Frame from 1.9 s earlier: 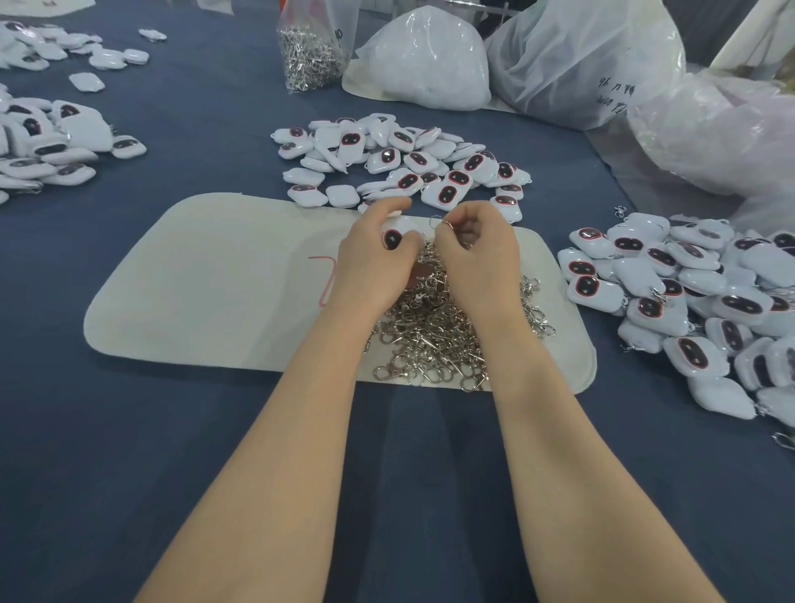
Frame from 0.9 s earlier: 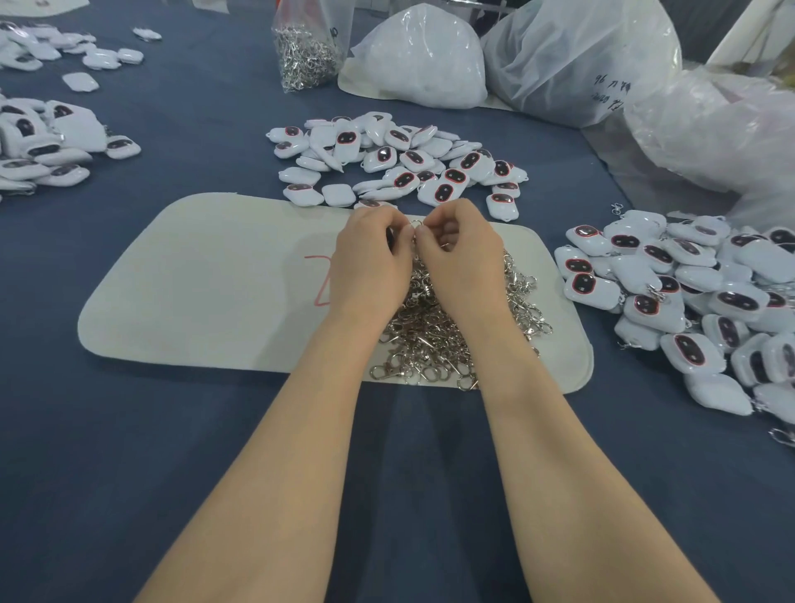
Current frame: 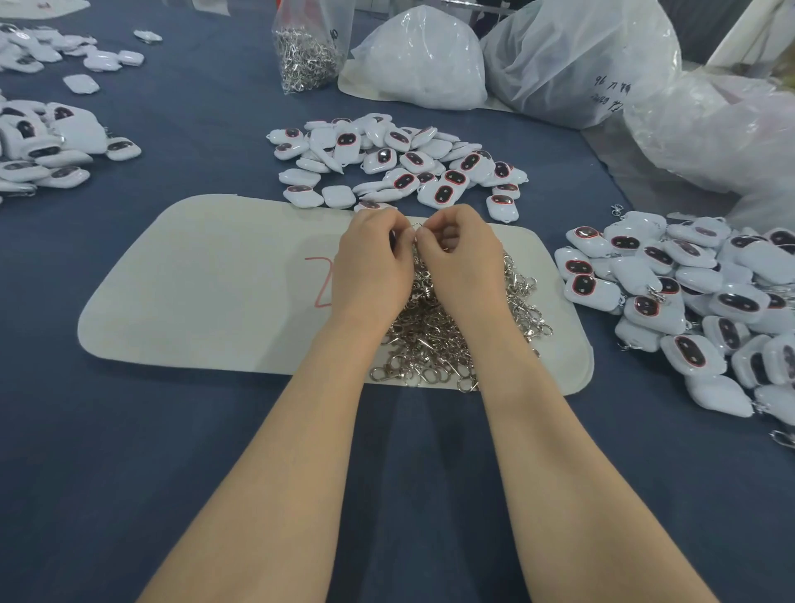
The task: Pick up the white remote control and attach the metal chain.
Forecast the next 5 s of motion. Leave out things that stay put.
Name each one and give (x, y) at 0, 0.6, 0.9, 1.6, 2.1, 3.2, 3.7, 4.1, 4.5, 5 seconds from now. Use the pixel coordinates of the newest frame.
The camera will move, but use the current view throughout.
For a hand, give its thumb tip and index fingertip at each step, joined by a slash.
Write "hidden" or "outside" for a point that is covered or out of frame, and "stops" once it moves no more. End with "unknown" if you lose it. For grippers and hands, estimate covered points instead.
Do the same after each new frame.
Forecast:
white remote control: (396, 234) (396, 235) (398, 234) (395, 235) (397, 232) (391, 229) (380, 215) (376, 218) (390, 228) (408, 223)
metal keychain clasp: (415, 235) (414, 236) (415, 234) (419, 232) (426, 235) (414, 221) (411, 229) (407, 231) (408, 222) (438, 255)
left hand: (403, 224)/(406, 230) (402, 225)/(405, 231) (401, 224)/(404, 229) (408, 225)/(409, 213) (414, 225)/(405, 212) (393, 221)/(385, 225) (389, 213)/(386, 199) (383, 206)/(385, 204) (391, 217)/(400, 227) (423, 211)/(405, 202)
right hand: (423, 229)/(425, 225) (422, 230)/(423, 227) (419, 233)/(421, 227) (426, 232)/(427, 231) (433, 234)/(434, 234) (417, 219)/(414, 217) (418, 218)/(414, 228) (411, 225)/(410, 223) (411, 211)/(409, 217) (426, 229)/(417, 254)

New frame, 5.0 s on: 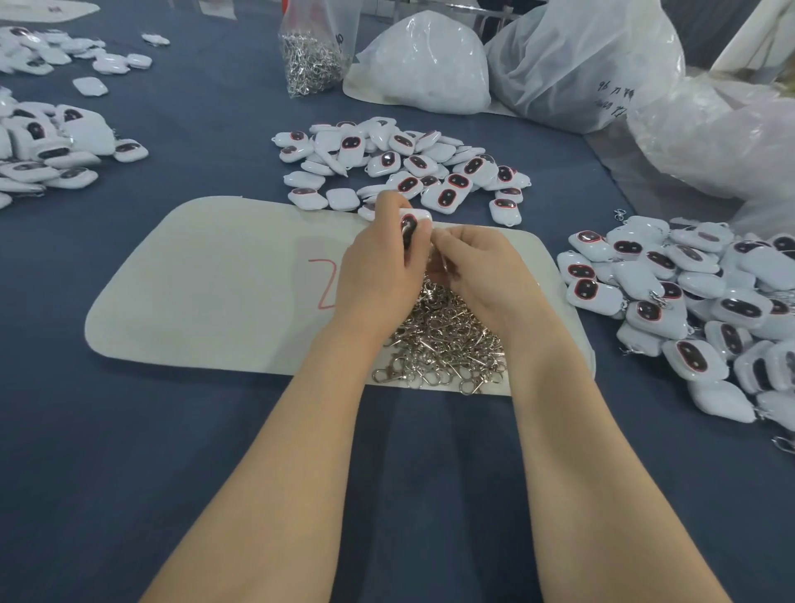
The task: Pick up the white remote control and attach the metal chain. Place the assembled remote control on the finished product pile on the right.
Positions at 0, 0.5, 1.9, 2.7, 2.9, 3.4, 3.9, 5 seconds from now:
white remote control: (411, 226) (391, 230) (397, 225) (456, 190) (576, 237) stops
metal keychain clasp: (441, 257) (409, 223) (417, 227) (491, 249) (509, 254) (551, 267) stops
white remote control: (370, 211) (370, 211) (370, 211) (370, 211) (370, 211) (370, 211) (365, 195) (333, 219)
left hand: (426, 214)/(409, 205) (393, 218)/(400, 225) (395, 213)/(403, 223) (371, 187)/(385, 202) (357, 189)/(377, 201) (325, 220)/(335, 214) (326, 216)/(336, 215) (340, 214)/(328, 206)
right hand: (430, 232)/(420, 257) (411, 228)/(410, 221) (422, 217)/(417, 220) (474, 200)/(464, 218) (575, 195)/(563, 205) (393, 235)/(382, 217) (385, 201)/(382, 186) (430, 268)/(409, 254)

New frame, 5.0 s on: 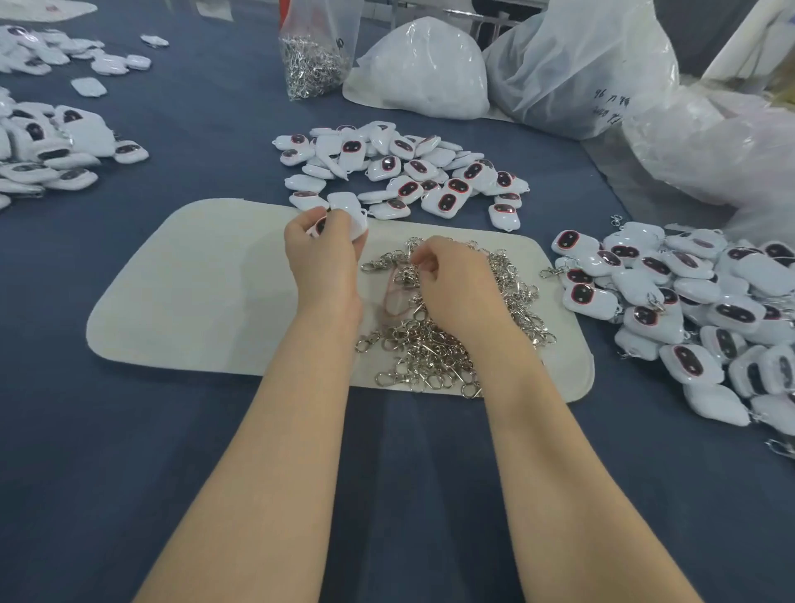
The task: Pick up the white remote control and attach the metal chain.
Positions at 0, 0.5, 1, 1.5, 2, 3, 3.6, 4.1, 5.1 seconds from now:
white remote control: (340, 225) (343, 225) (382, 229) (388, 241) (391, 239) (408, 233) (400, 224) (397, 230) (402, 236)
metal keychain clasp: hidden (383, 302) (451, 225) (447, 220) (429, 236) stops
left hand: (342, 218)/(329, 210) (346, 219)/(333, 211) (380, 216)/(386, 229) (414, 235)/(415, 225) (422, 234)/(423, 234) (413, 231)/(417, 222) (417, 214)/(420, 204) (420, 219)/(417, 210) (414, 224)/(421, 230)
right hand: (431, 273)/(410, 258) (388, 298)/(391, 291) (454, 220)/(459, 207) (449, 220)/(442, 204) (434, 229)/(430, 221) (431, 235)/(424, 231) (430, 232)/(425, 215) (434, 226)/(432, 224) (430, 227)/(432, 222)

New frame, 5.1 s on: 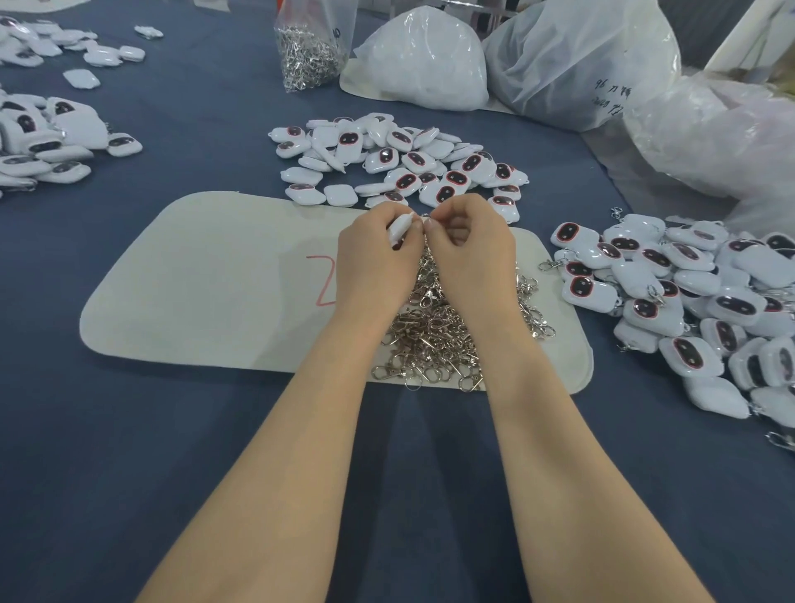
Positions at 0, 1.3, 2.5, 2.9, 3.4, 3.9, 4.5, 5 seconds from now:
white remote control: (399, 229) (409, 235) (406, 231) (394, 222) (390, 227) (414, 217) (390, 227) (382, 212)
metal keychain clasp: (424, 224) (436, 235) (425, 220) (421, 242) (405, 231) (443, 260) (413, 237) (413, 237)
left hand: (412, 216)/(419, 223) (427, 225)/(415, 226) (409, 216)/(416, 232) (413, 210)/(411, 206) (386, 209)/(391, 221) (435, 205)/(430, 199) (387, 205)/(394, 220) (384, 188)/(389, 200)
right hand: (428, 219)/(430, 215) (443, 235)/(441, 228) (426, 205)/(428, 211) (421, 230)/(430, 243) (405, 232)/(407, 228) (428, 237)/(416, 251) (416, 224)/(413, 231) (415, 228)/(417, 226)

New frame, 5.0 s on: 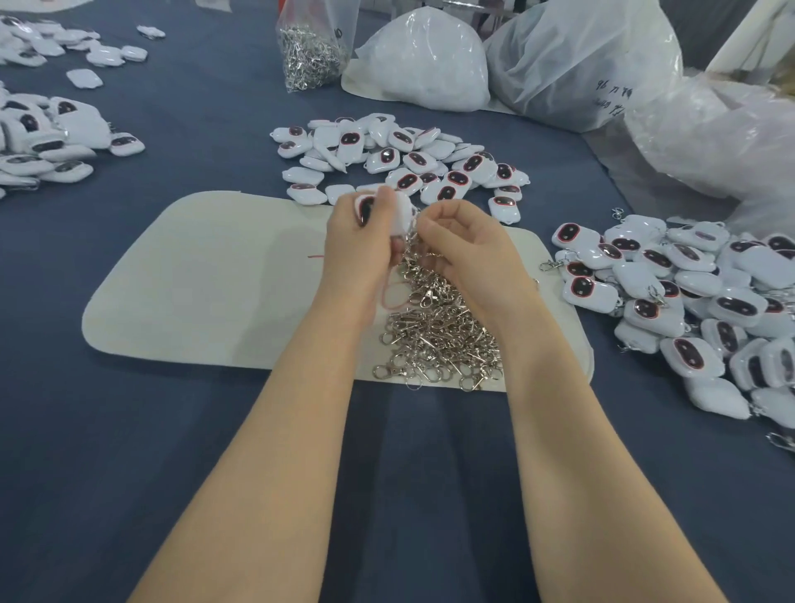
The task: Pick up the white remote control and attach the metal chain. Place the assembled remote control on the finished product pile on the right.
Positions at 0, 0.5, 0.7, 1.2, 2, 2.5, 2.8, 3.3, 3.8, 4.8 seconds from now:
white remote control: (383, 211) (389, 231) (381, 223) (386, 223) (649, 231) stops
white remote control: (388, 201) (388, 201) (388, 201) (388, 201) (388, 201) (372, 203) (367, 209) (365, 215) (370, 215) (390, 230)
left hand: (385, 187)/(390, 199) (391, 219)/(393, 228) (380, 209)/(377, 220) (397, 199)/(390, 219) (344, 212)/(354, 212) (337, 224)/(346, 220) (341, 226)/(348, 222) (347, 227)/(346, 228) (371, 212)/(386, 222) (402, 217)/(395, 199)
right hand: (416, 227)/(417, 225) (405, 231)/(405, 230) (411, 235)/(409, 236) (412, 229)/(410, 225) (438, 206)/(429, 188) (382, 223)/(380, 199) (390, 220)/(393, 203) (369, 221)/(369, 199) (417, 221)/(392, 211) (459, 216)/(453, 205)

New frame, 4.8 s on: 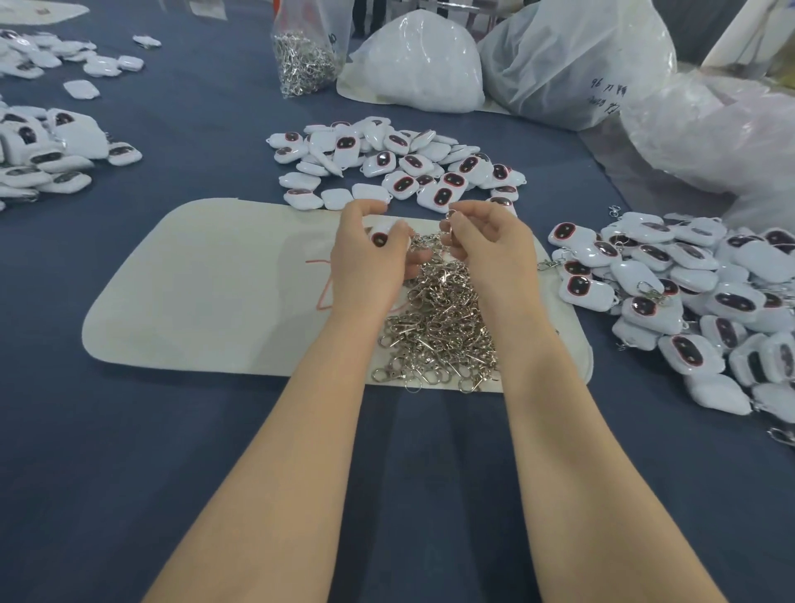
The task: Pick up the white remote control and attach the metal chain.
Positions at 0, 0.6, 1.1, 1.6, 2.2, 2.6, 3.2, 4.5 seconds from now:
white remote control: (386, 234) (389, 230) (389, 223) (393, 227) (393, 230) (392, 230) (391, 227) (390, 218)
metal keychain clasp: (446, 225) (433, 227) (422, 226) stops
left hand: (399, 220)/(392, 202) (410, 225)/(414, 230) (410, 221)/(414, 226) (415, 227)/(416, 228) (411, 226)/(414, 230) (408, 225)/(411, 228) (405, 226)/(408, 228) (412, 219)/(411, 224)
right hand: (455, 218)/(449, 207) (443, 224)/(432, 214) (425, 229)/(420, 228) (431, 229)/(430, 233) (426, 230)/(429, 225) stops

